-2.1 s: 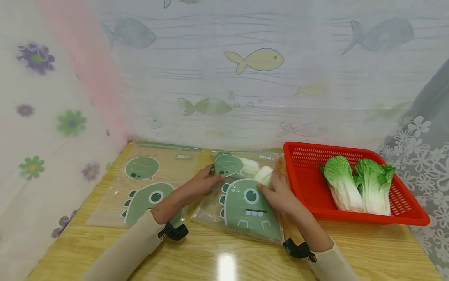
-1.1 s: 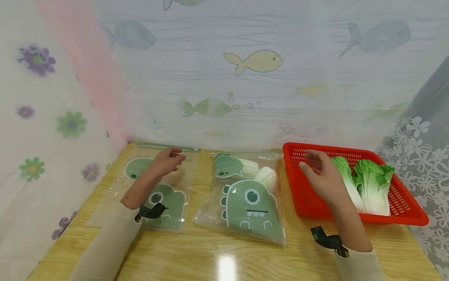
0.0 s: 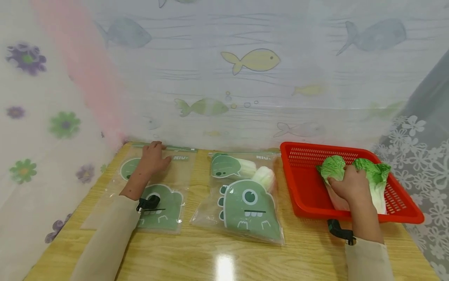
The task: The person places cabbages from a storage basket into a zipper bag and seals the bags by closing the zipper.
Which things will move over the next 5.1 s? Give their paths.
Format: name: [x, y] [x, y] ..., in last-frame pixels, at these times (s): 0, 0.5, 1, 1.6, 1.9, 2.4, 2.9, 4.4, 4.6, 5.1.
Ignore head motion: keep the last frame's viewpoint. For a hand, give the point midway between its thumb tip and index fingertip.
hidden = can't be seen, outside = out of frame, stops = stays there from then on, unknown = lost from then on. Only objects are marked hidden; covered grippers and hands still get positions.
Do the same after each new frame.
clear zipper bag with green dinosaur print: [146, 187] [146, 187] [145, 192] [148, 197] [149, 197] [149, 196] [148, 194] [188, 207] [198, 207] [207, 209]
large napa cabbage: [338, 181] [335, 181] [335, 181] [335, 181] [335, 181] [336, 180] [336, 176] [306, 141] [295, 148] [273, 149]
left hand: [166, 152] [162, 155] [163, 155] [165, 156] [164, 159] [162, 159] [164, 150] [213, 158] [221, 159] [222, 167]
right hand: [337, 174] [335, 180] [335, 178] [334, 179] [334, 179] [339, 179] [340, 178] [289, 159] [275, 162] [245, 167]

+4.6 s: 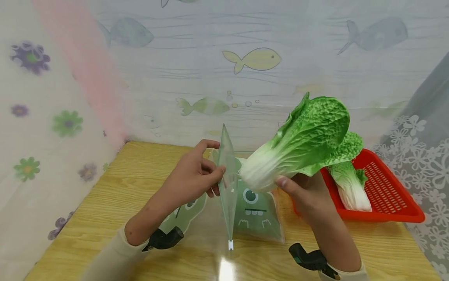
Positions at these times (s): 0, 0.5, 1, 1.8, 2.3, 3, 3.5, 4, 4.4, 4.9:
clear zipper bag with green dinosaur print: [201, 205] [207, 207] [209, 204] [211, 200] [210, 199] [206, 206] [206, 208] [207, 206] [207, 205] [208, 201]
large napa cabbage: [298, 145] [275, 147] [278, 148] [259, 153] [254, 152] [242, 164] [230, 163] [221, 178] [222, 179] [224, 180]
left hand: [222, 158] [223, 166] [222, 153] [221, 151] [216, 155] [204, 141] [203, 149] [207, 144] [209, 150] [214, 153]
right hand: [276, 161] [247, 166] [249, 163] [243, 168] [247, 163] [234, 180] [225, 185] [234, 191] [233, 186] [235, 179]

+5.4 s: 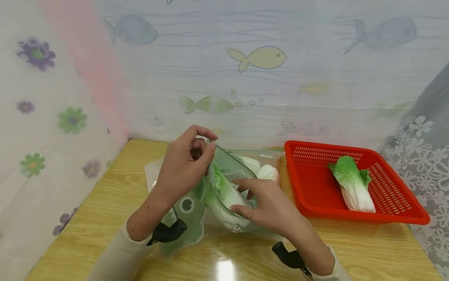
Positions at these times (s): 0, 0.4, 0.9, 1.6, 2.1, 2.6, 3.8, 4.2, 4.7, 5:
clear zipper bag with green dinosaur print: [200, 203] [205, 203] [221, 191] [198, 188] [199, 188] [199, 189] [199, 188] [197, 184] [196, 187] [188, 187]
large napa cabbage: [224, 198] [226, 199] [235, 179] [200, 193] [202, 195] [202, 196] [203, 196] [201, 190] [203, 191] [203, 194]
napa cabbage: [353, 184] [353, 184] [353, 184] [353, 184] [350, 182] hidden [325, 151] [283, 150] [244, 168] [239, 177]
left hand: [215, 142] [213, 144] [213, 163] [205, 152] [205, 151] [203, 151] [206, 152] [207, 150] [211, 150] [215, 151]
right hand: [230, 195] [237, 187] [253, 169] [291, 158] [356, 173] unknown

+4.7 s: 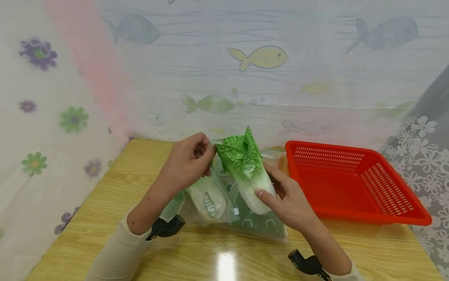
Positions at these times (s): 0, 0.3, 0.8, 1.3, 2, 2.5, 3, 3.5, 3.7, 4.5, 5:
clear zipper bag with green dinosaur print: [198, 192] [190, 191] [195, 187] [197, 187] [188, 181] [190, 198] [186, 182] [184, 182] [197, 193] [203, 196] [211, 192]
large napa cabbage: [206, 196] [205, 199] [209, 201] [207, 203] [211, 209] [197, 218] [211, 213] [204, 215] [200, 216] [206, 215] [213, 205]
napa cabbage: [248, 172] [242, 181] [244, 189] [246, 183] [239, 181] [230, 189] [230, 185] [223, 183] [234, 185] [232, 175] [221, 160]
left hand: [213, 153] [218, 154] [222, 157] [226, 162] [238, 167] [225, 165] [238, 175] [238, 175] [238, 174] [224, 151] [202, 139]
right hand: [255, 176] [245, 186] [241, 192] [247, 186] [236, 177] [231, 184] [233, 183] [230, 185] [235, 177] [240, 168] [247, 178]

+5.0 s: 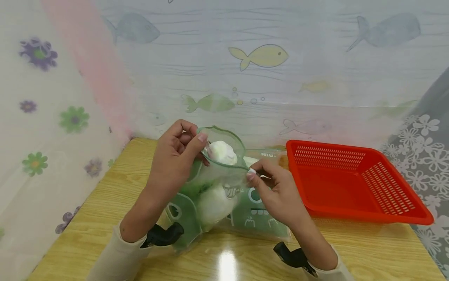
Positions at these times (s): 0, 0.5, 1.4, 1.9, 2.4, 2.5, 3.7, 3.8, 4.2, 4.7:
clear zipper bag with green dinosaur print: [209, 191] [241, 198] [248, 206] [240, 194] [228, 192] [228, 191] [224, 208] [224, 207] [230, 208] [232, 214]
large napa cabbage: [210, 205] [257, 213] [268, 228] [258, 216] [245, 211] [245, 211] [245, 222] [245, 222] [246, 221] [255, 229]
napa cabbage: [217, 158] [223, 176] [215, 207] [211, 206] [200, 202] [200, 202] hidden hidden [202, 205] [200, 225]
left hand: [200, 138] [200, 134] [200, 146] [185, 130] [177, 128] [177, 128] [270, 149] [265, 147] [231, 142] [185, 144]
right hand: [246, 177] [287, 151] [310, 145] [309, 143] [287, 147] [286, 147] [273, 155] [275, 156] [282, 153] [294, 152]

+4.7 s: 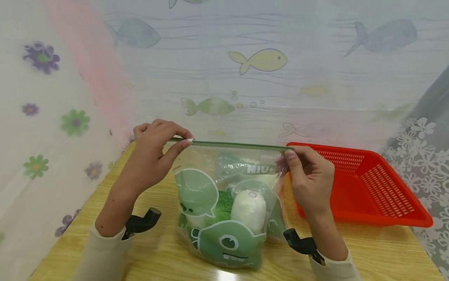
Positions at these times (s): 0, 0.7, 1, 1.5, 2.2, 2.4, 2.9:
clear zipper bag with green dinosaur print: [226, 203] [244, 197] [247, 191] [230, 181] [185, 173] [178, 178] hidden
large napa cabbage: [246, 216] [265, 213] [267, 207] [252, 199] [206, 183] [198, 185] hidden
napa cabbage: [199, 211] [220, 209] [222, 202] [206, 198] [164, 183] [159, 184] hidden
left hand: [188, 143] [186, 147] [218, 189] [202, 185] [158, 153] [152, 155] unknown
right hand: [282, 151] [302, 145] [310, 141] [280, 146] [215, 173] [205, 178] unknown

